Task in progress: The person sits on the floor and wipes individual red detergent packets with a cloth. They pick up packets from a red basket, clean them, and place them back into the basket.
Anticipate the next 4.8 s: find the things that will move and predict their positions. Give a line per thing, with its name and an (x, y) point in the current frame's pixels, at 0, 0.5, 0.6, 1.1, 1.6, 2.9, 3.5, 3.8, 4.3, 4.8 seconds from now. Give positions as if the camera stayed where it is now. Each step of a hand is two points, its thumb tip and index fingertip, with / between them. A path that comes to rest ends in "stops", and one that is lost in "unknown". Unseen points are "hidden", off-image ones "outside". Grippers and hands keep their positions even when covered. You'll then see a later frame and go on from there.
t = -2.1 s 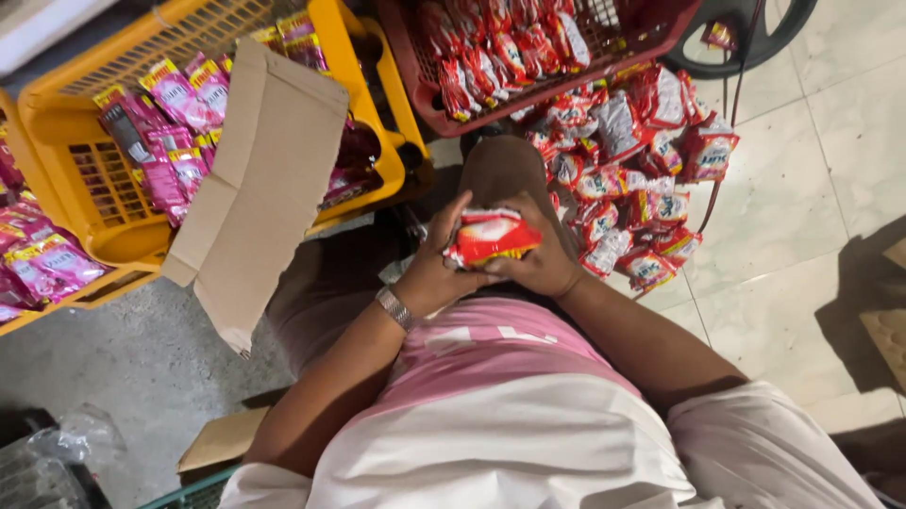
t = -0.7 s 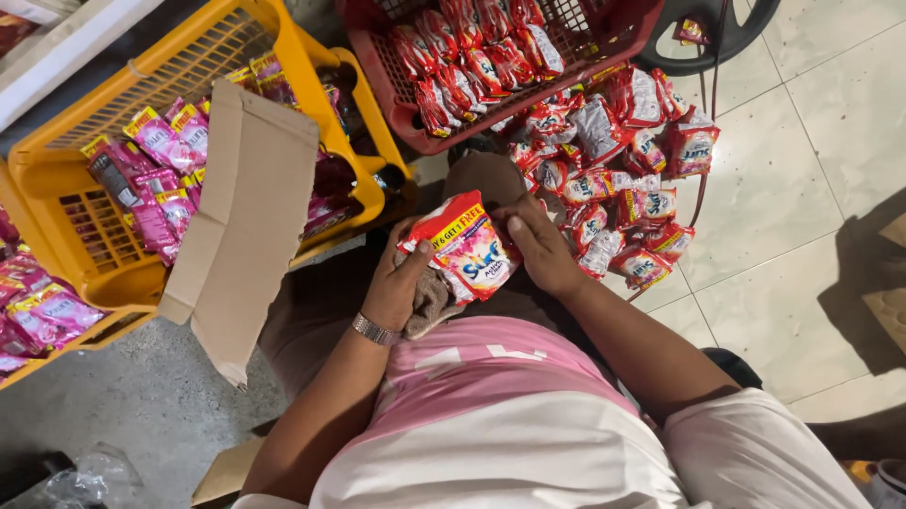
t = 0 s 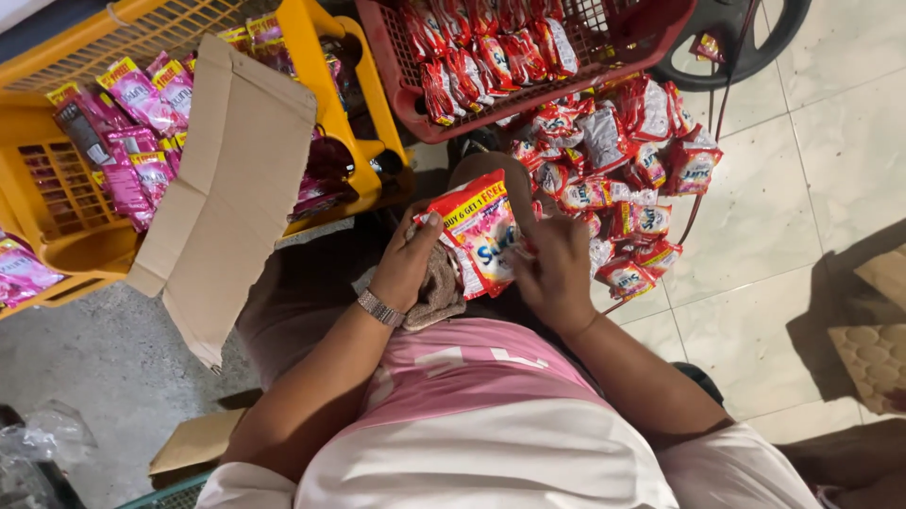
red Surf detergent packet bundle: (477, 235) (473, 215) (471, 213) (472, 215) (480, 210) (478, 214) (519, 145) (558, 89) (589, 20) (566, 41)
brown wiping cloth: (433, 290) (437, 286) (436, 286) (433, 283) (437, 282) (439, 278) (460, 232) (463, 228) (451, 233) (452, 219)
left hand: (439, 217)/(444, 199) (435, 205)/(440, 196) (435, 203)/(439, 195) (437, 203)/(441, 194) (446, 203)/(447, 185) (457, 226)/(438, 191) (487, 228)/(488, 183) (467, 219)/(485, 187) (458, 226)/(475, 209) (457, 217)/(470, 205)
right hand: (502, 254)/(517, 230) (472, 271)/(477, 224) (471, 270)/(473, 220) (472, 270)/(471, 243) (487, 261)/(490, 232) (460, 277)/(466, 235) (519, 206)/(536, 149) (565, 122)/(574, 95) (598, 56)/(606, 24) (575, 89)/(583, 53)

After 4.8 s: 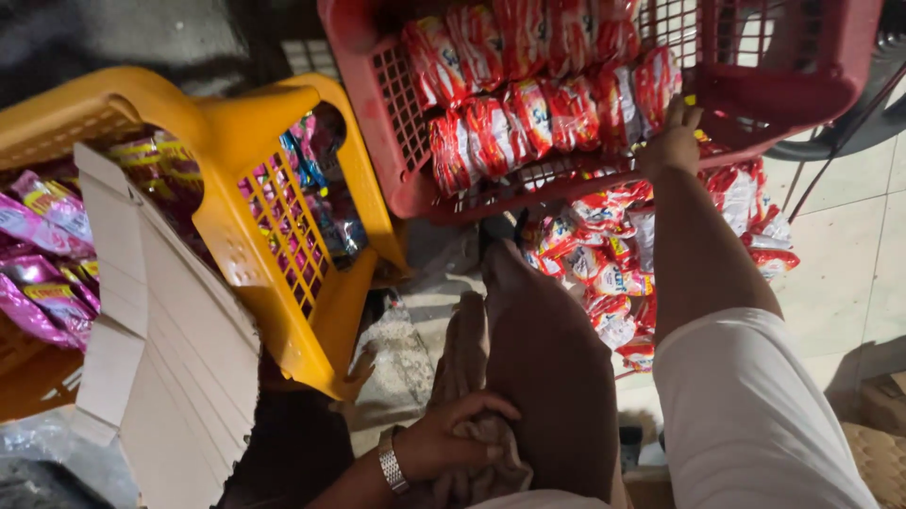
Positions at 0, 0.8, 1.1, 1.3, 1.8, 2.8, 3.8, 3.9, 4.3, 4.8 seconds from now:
red Surf detergent packet bundle: (657, 88) (682, 86) stops
red Surf detergent packet bundle: (641, 230) (641, 230) (641, 230) (666, 211) (669, 238) outside outside outside outside outside
brown wiping cloth: (484, 455) (481, 464) (486, 468) (483, 479) (465, 496) outside outside outside outside outside
left hand: (491, 457)/(509, 421) (487, 463)/(506, 429) (491, 466)/(508, 431) (489, 469)/(507, 430) (469, 477)/(487, 436) outside outside outside outside outside
right hand: (660, 149)/(679, 97) (671, 155)/(683, 125) (699, 224)/(715, 219) (647, 223)/(697, 198) (664, 256)/(701, 238) outside outside outside outside outside

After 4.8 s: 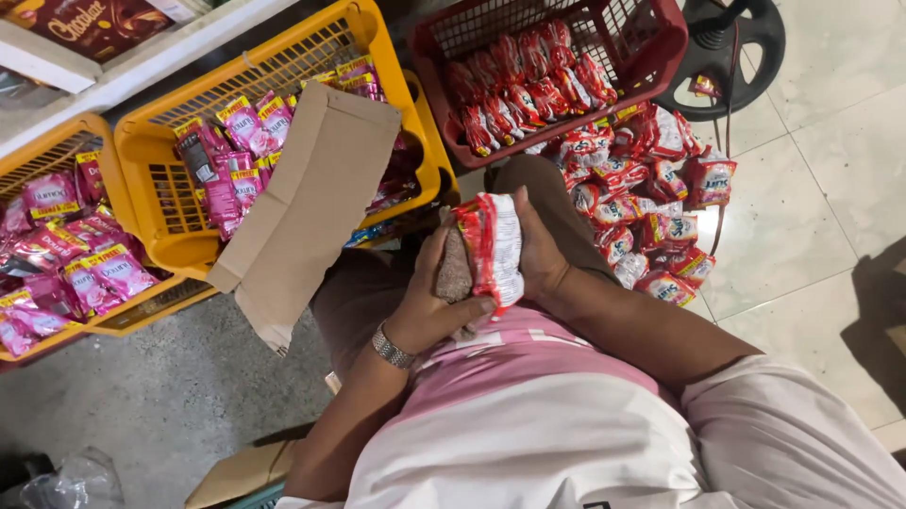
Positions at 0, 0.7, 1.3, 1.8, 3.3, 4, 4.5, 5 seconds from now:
red Surf detergent packet bundle: (490, 253) (498, 223) (430, 281) (472, 276) (477, 258) (493, 260) (456, 218) (477, 197)
brown wiping cloth: (454, 269) (465, 320) (447, 273) (431, 231) (469, 270) (469, 283) (517, 277) (502, 261)
left hand: (495, 310)/(454, 216) (466, 297)/(447, 232) (393, 243)/(432, 234) (462, 277)/(425, 214) (464, 242)/(471, 214) (451, 258)/(458, 218) (516, 305)/(525, 265) (493, 276)/(504, 242)
right hand: (521, 190)/(476, 211) (511, 196)/(504, 187) (483, 324)/(437, 291) (466, 290)/(461, 258) (466, 314)/(453, 246) (520, 227)/(483, 238) (533, 223)/(484, 233) (537, 179)/(493, 199)

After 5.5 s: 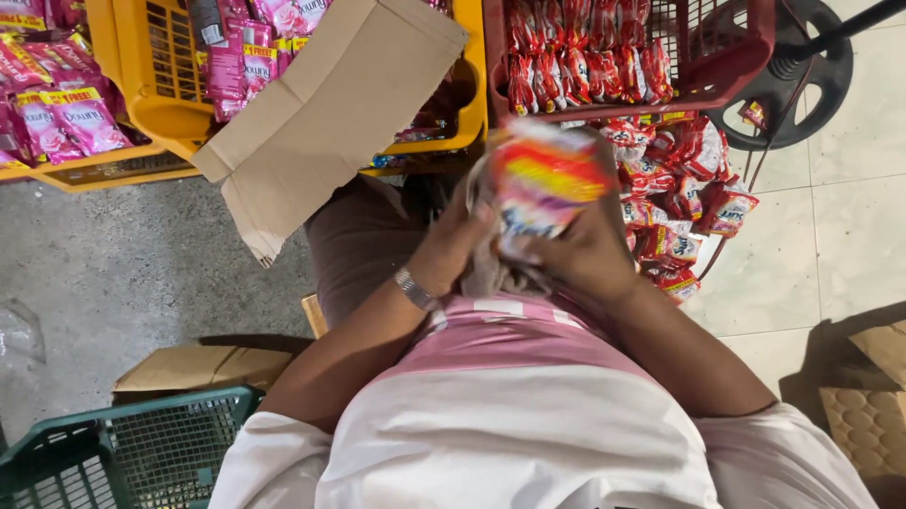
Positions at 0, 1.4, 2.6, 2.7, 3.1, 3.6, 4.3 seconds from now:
red Surf detergent packet bundle: (545, 187) (548, 192) (524, 175) (535, 174) (548, 194) (490, 226) (513, 224)
brown wiping cloth: (488, 247) (492, 253) (520, 257) (509, 267) (431, 229) (518, 243) (380, 189)
left hand: (487, 191)/(485, 151) (512, 229)/(507, 188) (545, 285)/(564, 248) (522, 282)/(544, 251) (391, 202)/(385, 170) (533, 237)/(545, 210) (376, 158)/(347, 136)
right hand: (519, 239)/(535, 190) (614, 169)/(532, 163) (585, 148)/(511, 159) (615, 137)/(536, 144) (561, 185)/(526, 178) (506, 219)/(488, 212) (499, 262)/(503, 198)

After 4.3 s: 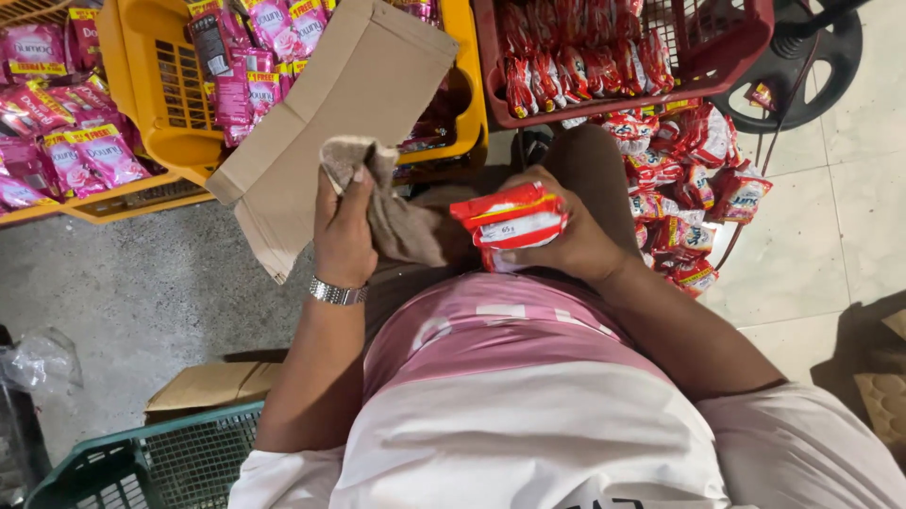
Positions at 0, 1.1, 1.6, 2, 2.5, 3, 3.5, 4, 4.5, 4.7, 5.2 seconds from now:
red Surf detergent packet bundle: (511, 223) (591, 190) (589, 220) (592, 228) (587, 222) (579, 190) (561, 193) (547, 209) (535, 220) (533, 213) (537, 259)
brown wiping cloth: (379, 198) (421, 207) (423, 213) (430, 219) (433, 221) (450, 232) (462, 231) (502, 240) (497, 254) (481, 239) (542, 231)
left hand: (372, 168)/(345, 149) (405, 183)/(380, 155) (419, 197)/(388, 171) (425, 206)/(406, 174) (432, 207)/(420, 176) (448, 199)/(408, 187) (460, 212)/(438, 189) (516, 245)/(504, 208) (507, 250)/(509, 226) (492, 241)/(492, 213) (555, 254)/(561, 201)
right hand: (499, 262)/(499, 198) (638, 147)/(574, 157) (638, 156)/(547, 167) (621, 174)/(552, 171) (614, 164)/(549, 178) (628, 143)/(572, 147) (610, 160)/(553, 159) (593, 171)/(541, 173) (572, 178)/(523, 193) (559, 199)/(522, 201) (541, 204)/(513, 210)

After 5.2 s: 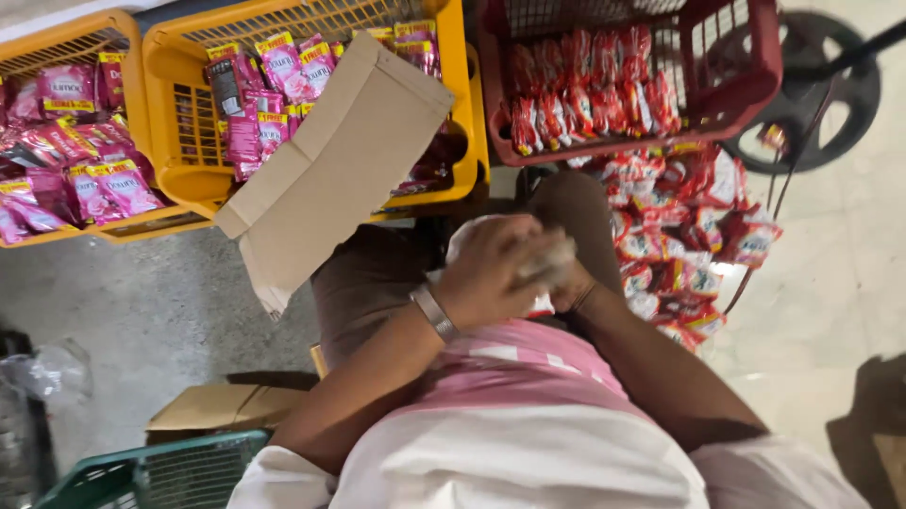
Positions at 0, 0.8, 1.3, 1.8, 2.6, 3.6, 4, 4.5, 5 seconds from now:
red Surf detergent packet bundle: (535, 287) (512, 228) (485, 258) (477, 249) (487, 237) (530, 217) (497, 239) (499, 240) (513, 230)
brown wiping cloth: (535, 263) (484, 216) (410, 208) (395, 183) (444, 253) (448, 260) (450, 267) (460, 264) (462, 266)
left hand: (547, 286)/(553, 236) (502, 247)/(496, 216) (439, 228)/(432, 200) (400, 203)/(388, 169) (479, 299)/(458, 239) (476, 283)/(465, 226) (499, 326)/(481, 223) (495, 303)/(480, 233) (497, 312)/(484, 229)
right hand: (540, 234)/(513, 239) (530, 184)/(493, 202) (481, 207)/(506, 171) (504, 218)/(501, 183) (502, 205)/(508, 167) (553, 207)/(549, 159) (483, 264)/(523, 164) (497, 246)/(517, 160) (564, 206)/(546, 152)

